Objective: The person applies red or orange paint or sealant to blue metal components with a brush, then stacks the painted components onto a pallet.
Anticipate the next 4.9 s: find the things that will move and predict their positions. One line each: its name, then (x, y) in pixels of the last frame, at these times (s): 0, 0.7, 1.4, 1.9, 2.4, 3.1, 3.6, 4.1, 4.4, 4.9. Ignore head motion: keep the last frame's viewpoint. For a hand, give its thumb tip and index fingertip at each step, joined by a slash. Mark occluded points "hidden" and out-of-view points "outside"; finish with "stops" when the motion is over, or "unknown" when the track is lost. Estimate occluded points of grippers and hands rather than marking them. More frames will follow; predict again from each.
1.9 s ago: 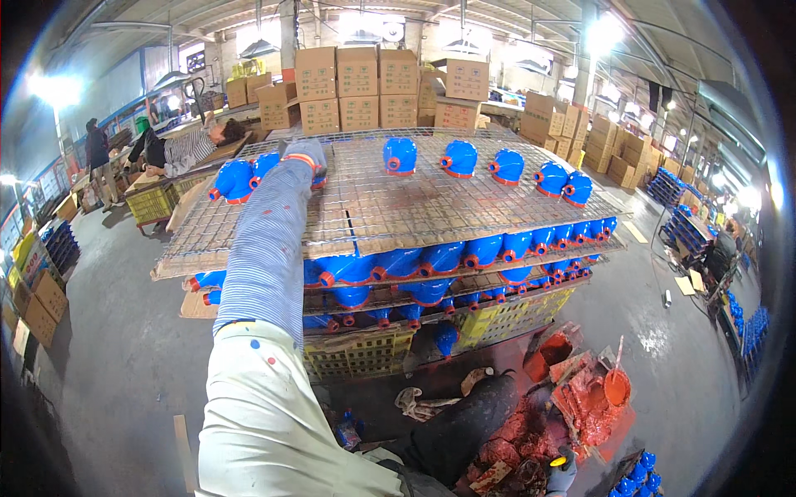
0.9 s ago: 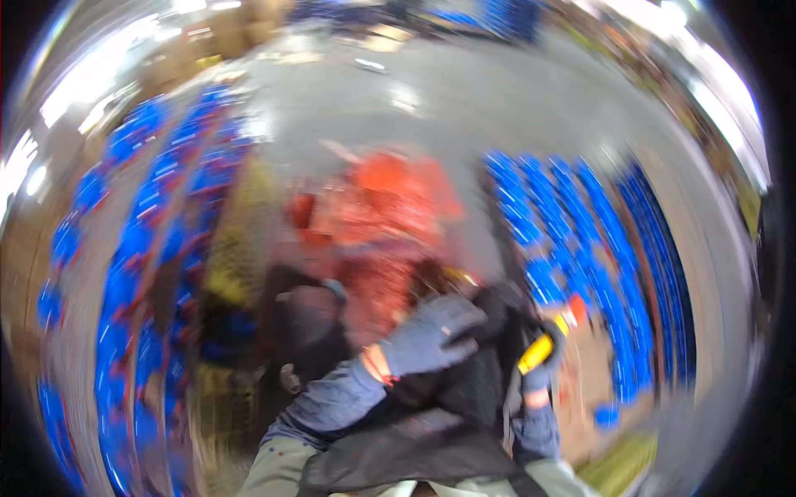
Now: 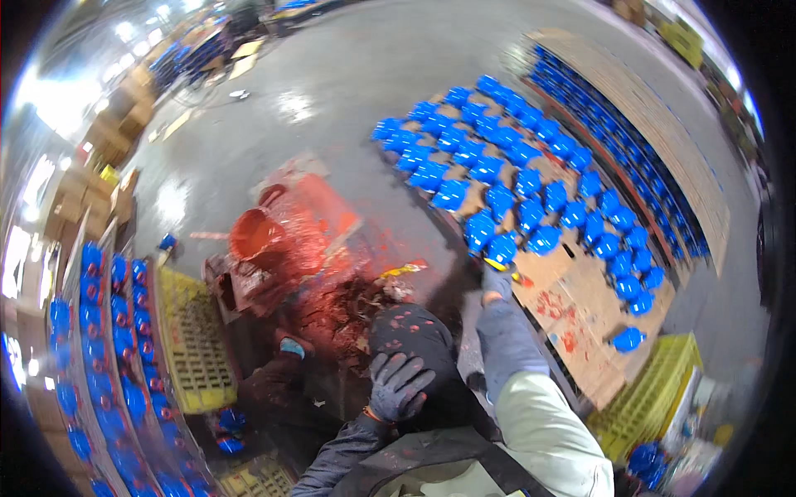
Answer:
yellow-handled paintbrush: (507, 271) (539, 296) (299, 252) (286, 214) (298, 220) (257, 292) (258, 293) (268, 263) (288, 249) (288, 249)
blue metal valve housing: (501, 250) (484, 315) (201, 327) (165, 322) (198, 308) (235, 311) (236, 304) (230, 318) (258, 330) (284, 358)
left hand: (424, 390)/(430, 372) (431, 366)/(434, 337) (163, 337)/(170, 307) (156, 349)/(158, 317) (192, 332)/(202, 305) (276, 330)/(214, 303) (222, 328)/(232, 290) (199, 327)/(242, 292) (243, 324)/(289, 306) (267, 325)/(314, 323)
right hand: (486, 257)/(504, 259) (507, 323)/(520, 284) (294, 252)/(287, 234) (281, 214)/(283, 210) (299, 211)/(294, 206) (251, 296)/(261, 275) (248, 297)/(264, 279) (269, 258)/(270, 252) (298, 232)/(283, 234) (300, 229)/(284, 231)

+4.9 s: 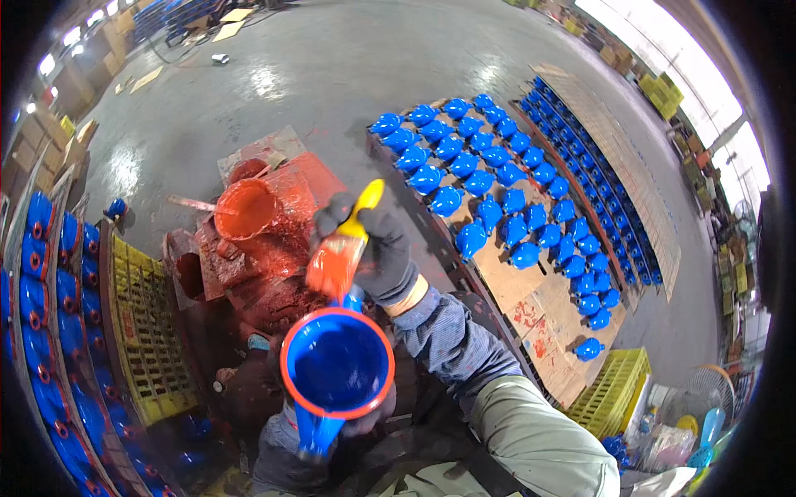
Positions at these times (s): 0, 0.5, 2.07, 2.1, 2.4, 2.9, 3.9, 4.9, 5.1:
yellow-handled paintbrush: (350, 234) (358, 229) (354, 234) (356, 232) (349, 223) (311, 232) (434, 324) (376, 299) (378, 289)
blue metal valve housing: (336, 370) (303, 294) (309, 295) (309, 297) (301, 322) (323, 304) (277, 447) hidden hidden
left hand: (297, 327)/(367, 326) (332, 310)/(273, 270) (332, 306)/(292, 271) (330, 305)/(291, 271) (259, 314)/(290, 276) (276, 307)/(317, 272) (322, 441)/(229, 424) unknown
right hand: (373, 211)/(346, 210) (332, 229)/(329, 221) (328, 232)/(328, 227) (330, 232)/(330, 227) (356, 209)/(335, 213) (339, 260)/(311, 260) (437, 317)/(420, 315) (385, 290)/(368, 289) (384, 289)/(369, 282)

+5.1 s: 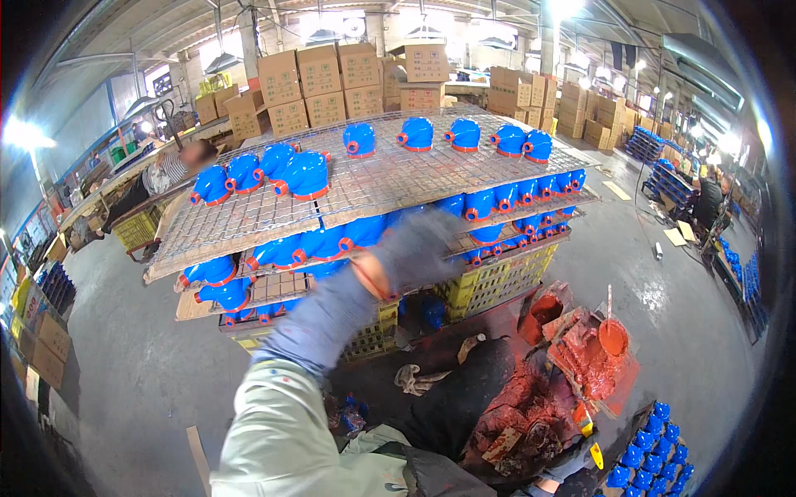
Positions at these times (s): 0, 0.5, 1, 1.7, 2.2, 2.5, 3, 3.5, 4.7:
yellow-handled paintbrush: (588, 432) outside outside outside outside (602, 496) (634, 390) (625, 360) (652, 390)
blue metal valve housing: hidden hidden hidden outside outside (624, 420) (598, 308) (586, 268) (638, 342)
left hand: (457, 264)/(463, 233) outside outside outside outside (608, 390)/(625, 415) (572, 290)/(592, 295) (552, 267)/(575, 274) (602, 389)/(618, 340)
right hand: (591, 435)/(591, 427) outside outside outside outside (582, 485)/(601, 481) (635, 389)/(638, 382) (627, 356)/(626, 354) (658, 392)/(655, 390)

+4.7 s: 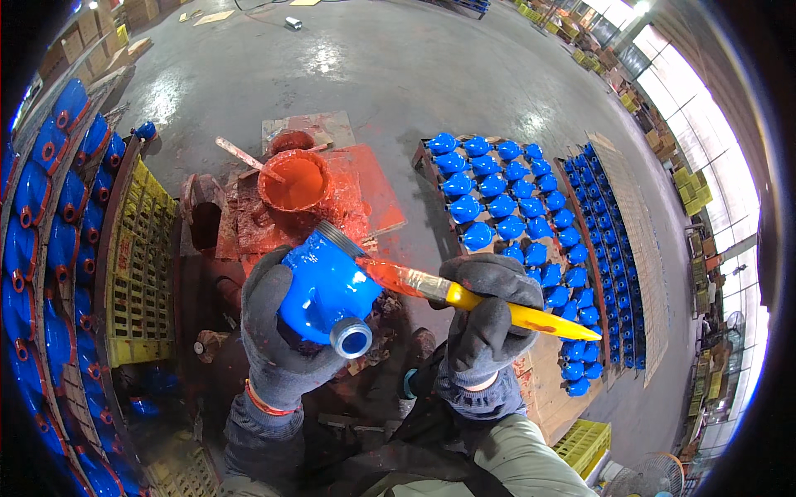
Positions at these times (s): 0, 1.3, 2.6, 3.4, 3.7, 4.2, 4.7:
yellow-handled paintbrush: (466, 297) (439, 242) (431, 239) (392, 226) (442, 209) (421, 246) (409, 228)
blue metal valve housing: (328, 291) (343, 316) (351, 288) (330, 284) (341, 299) (353, 293) (346, 315)
left hand: (359, 331)/(287, 272) (273, 293)/(381, 297) (366, 307)/(326, 249) (276, 276)/(352, 253) (314, 278)/(334, 252) (366, 306)/(342, 259) (303, 279)/(334, 267)
right hand: (491, 310)/(469, 273) (462, 238)/(439, 224) (407, 231)/(405, 225) (406, 219)/(380, 219) (472, 209)/(434, 200) (397, 239)/(401, 233) (432, 221)/(403, 215)

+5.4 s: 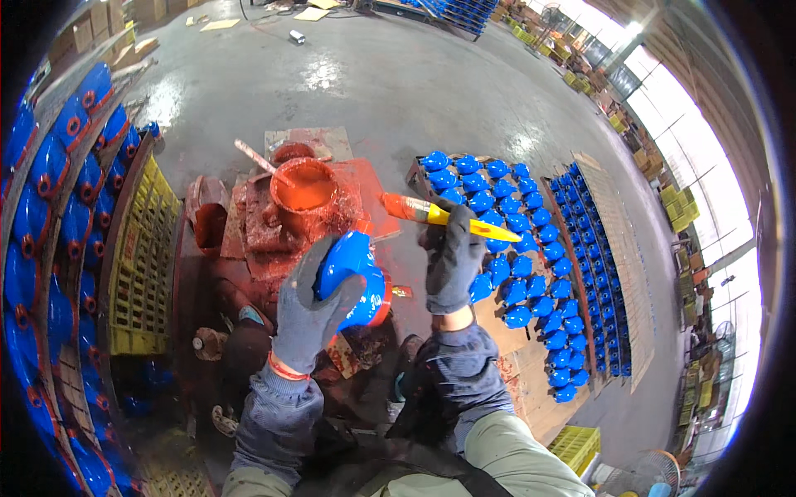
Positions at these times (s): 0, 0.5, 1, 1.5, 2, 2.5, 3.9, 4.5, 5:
yellow-handled paintbrush: (448, 219) (426, 230) (440, 223) (441, 289) (444, 348) (438, 374) (408, 360) (413, 348) (410, 349)
blue metal valve housing: (352, 280) (344, 290) (342, 274) (311, 238) (321, 302) (329, 351) (327, 336) (269, 375) hidden
left hand: (359, 286)/(334, 246) (327, 275)/(331, 253) (298, 271)/(350, 244) (265, 239)/(315, 220) (331, 330)/(297, 280) (351, 373)/(303, 336) (317, 338)/(315, 319) (238, 394)/(258, 343) unknown
right hand: (451, 212)/(431, 213) (430, 219)/(414, 217) (451, 219)/(432, 214) (449, 283)/(435, 274) (455, 350)/(449, 334) (433, 369)/(428, 364) (407, 363)/(408, 351) (408, 350)/(406, 339) (420, 347)/(403, 336)

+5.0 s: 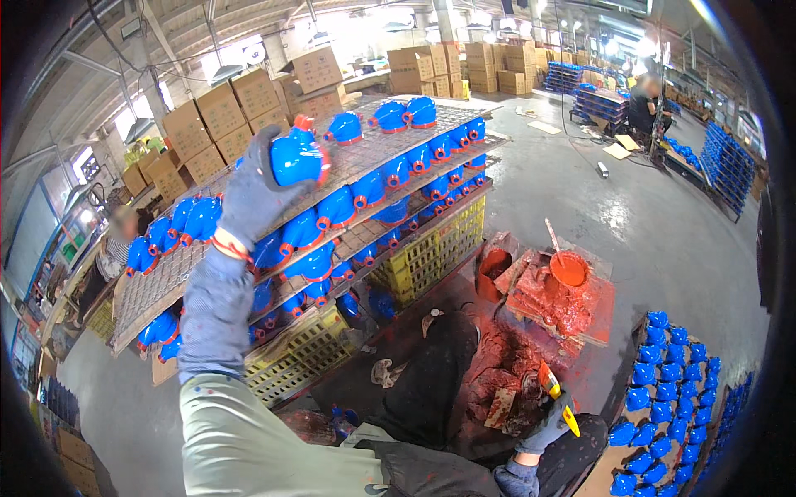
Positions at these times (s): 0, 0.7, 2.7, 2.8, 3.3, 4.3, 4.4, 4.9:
yellow-handled paintbrush: (558, 398) (571, 432) (620, 434) (629, 404) (592, 293) (620, 293) (619, 310) (611, 314)
blue metal valve housing: (624, 483) (624, 483) (589, 377) (572, 322) (504, 242) (545, 289) (551, 306) (551, 315)
left hand: (311, 183)/(279, 132) (460, 322)/(485, 304) (569, 350)/(598, 366) (556, 276)/(598, 292) (477, 230)/(498, 222) (544, 292)/(527, 251) (553, 318)/(543, 262) (556, 329)/(553, 274)
right hand: (565, 397)/(561, 388) (564, 429)/(581, 413) (592, 431)/(619, 421) (607, 399)/(634, 383) (590, 295)/(593, 287) (631, 297)/(625, 285) (634, 312)/(629, 301) (612, 311)/(614, 309)

